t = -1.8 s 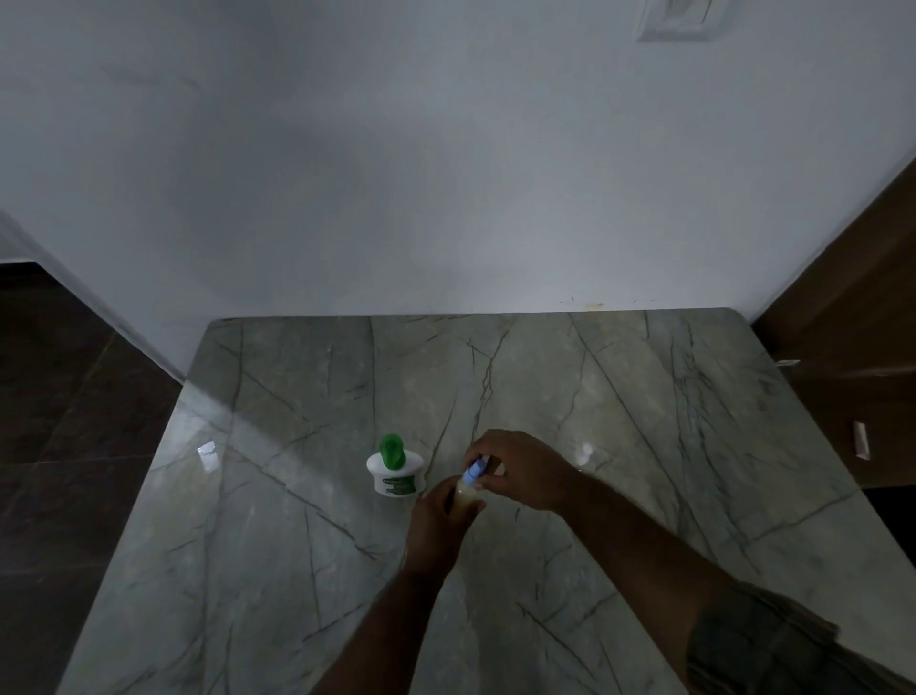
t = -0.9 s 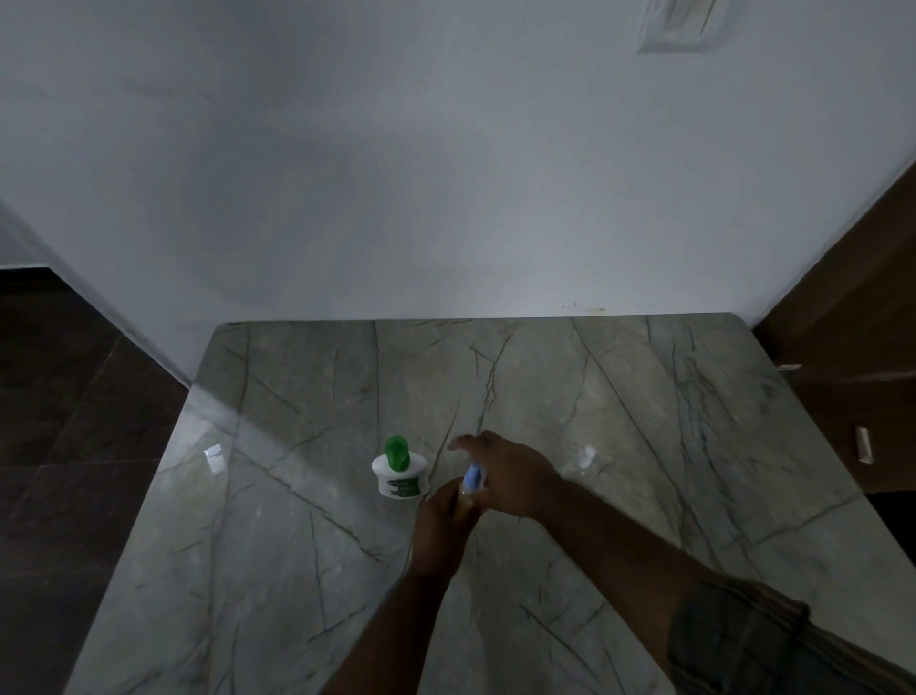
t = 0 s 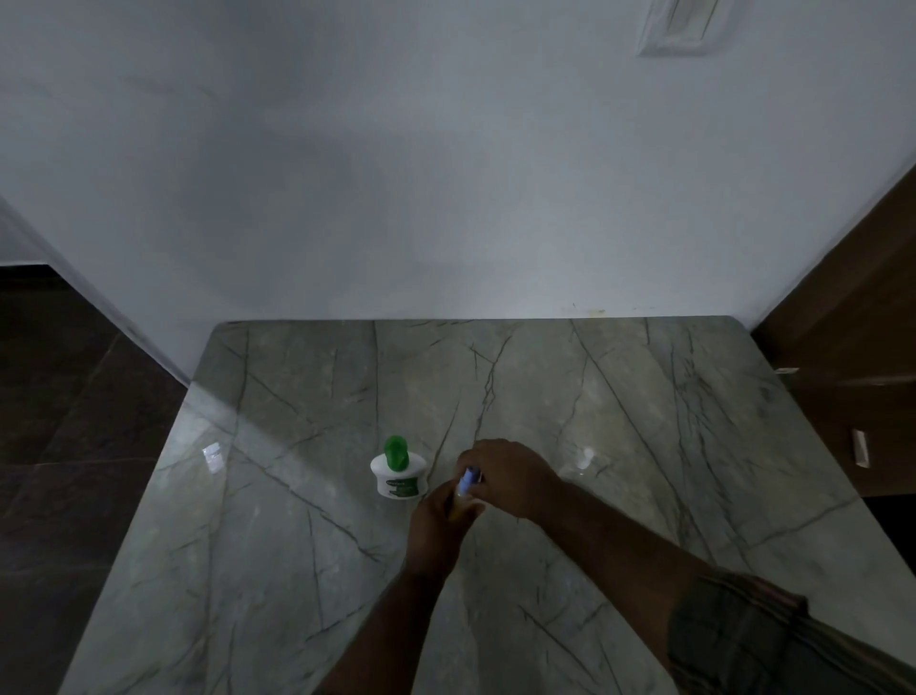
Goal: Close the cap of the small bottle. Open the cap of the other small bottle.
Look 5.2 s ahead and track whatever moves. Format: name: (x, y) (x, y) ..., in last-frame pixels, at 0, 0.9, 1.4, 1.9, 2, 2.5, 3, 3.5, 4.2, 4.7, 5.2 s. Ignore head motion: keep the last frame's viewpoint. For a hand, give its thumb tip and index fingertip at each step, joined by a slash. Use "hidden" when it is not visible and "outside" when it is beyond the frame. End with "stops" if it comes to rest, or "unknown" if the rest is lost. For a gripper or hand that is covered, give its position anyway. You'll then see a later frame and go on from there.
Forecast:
small yellow bottle with blue cap: (464, 493) (471, 485) (492, 465) stops
small clear bottle: (582, 466) (582, 466) (582, 466) (582, 466) (582, 466) (580, 471) (552, 497) (481, 530) (475, 537) (465, 547) (433, 547)
white spray cap with tube: (588, 454) (588, 454) (588, 454) (588, 454) (588, 454) (585, 457) (556, 483) (494, 505) (483, 521) (496, 494) (496, 516)
left hand: (480, 503)/(478, 500) (488, 499)/(478, 471) (452, 532)/(439, 502) (463, 538)/(447, 504) (469, 539)/(453, 503) (468, 547)/(450, 510) (516, 544)/(490, 500) (494, 539)/(497, 519) (488, 547)/(487, 521) (481, 553)/(478, 533) (455, 550)/(441, 528)
right hand: (469, 485)/(469, 478) (467, 484)/(476, 474) (489, 469)/(494, 455) (549, 510)/(570, 508) (576, 493)/(610, 485) (561, 475)/(581, 455) (529, 502)/(545, 492) (476, 505)/(489, 504) (491, 478)/(491, 498) (501, 499)/(488, 499) (490, 524)/(502, 524)

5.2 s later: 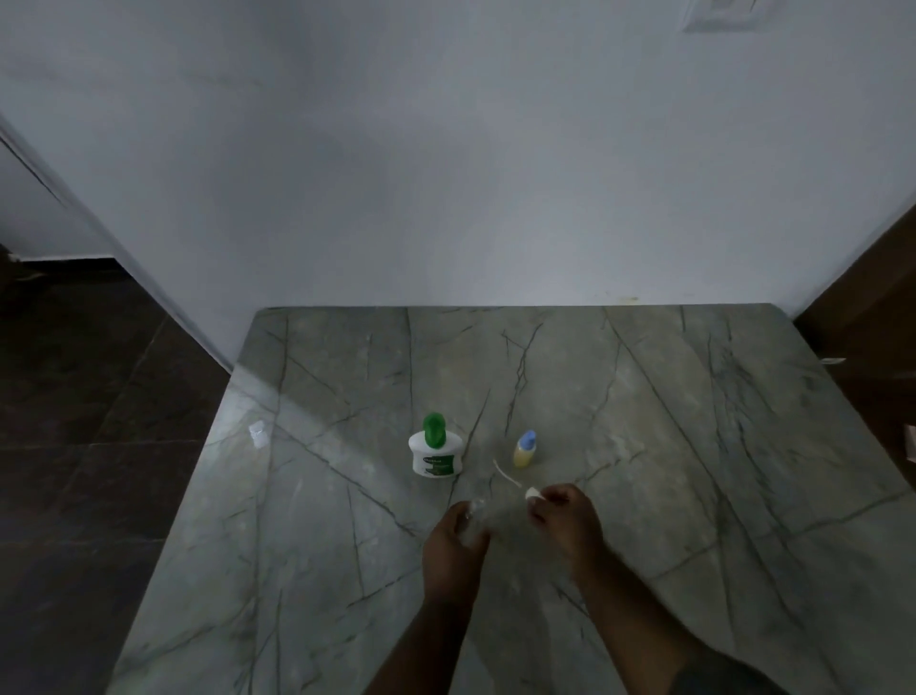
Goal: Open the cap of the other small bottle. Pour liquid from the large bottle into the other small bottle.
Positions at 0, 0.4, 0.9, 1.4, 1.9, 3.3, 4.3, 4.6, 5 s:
small clear bottle: (471, 522) (450, 532) (437, 517) (431, 475) (428, 469) (430, 474) stops
white spray cap with tube: (532, 494) (521, 482) (529, 482) hidden hidden (518, 479) stops
left hand: (492, 526)/(478, 505) (472, 541)/(449, 514) (464, 526)/(445, 500) (454, 475)/(444, 458) (451, 466)/(438, 450) (445, 472)/(440, 461) (441, 472)/(447, 467) stops
right hand: (526, 502)/(538, 503) (516, 479)/(528, 486) (521, 484)/(550, 473) (431, 416)/(434, 401) (432, 428)/(434, 419) (429, 432)/(432, 423) stops

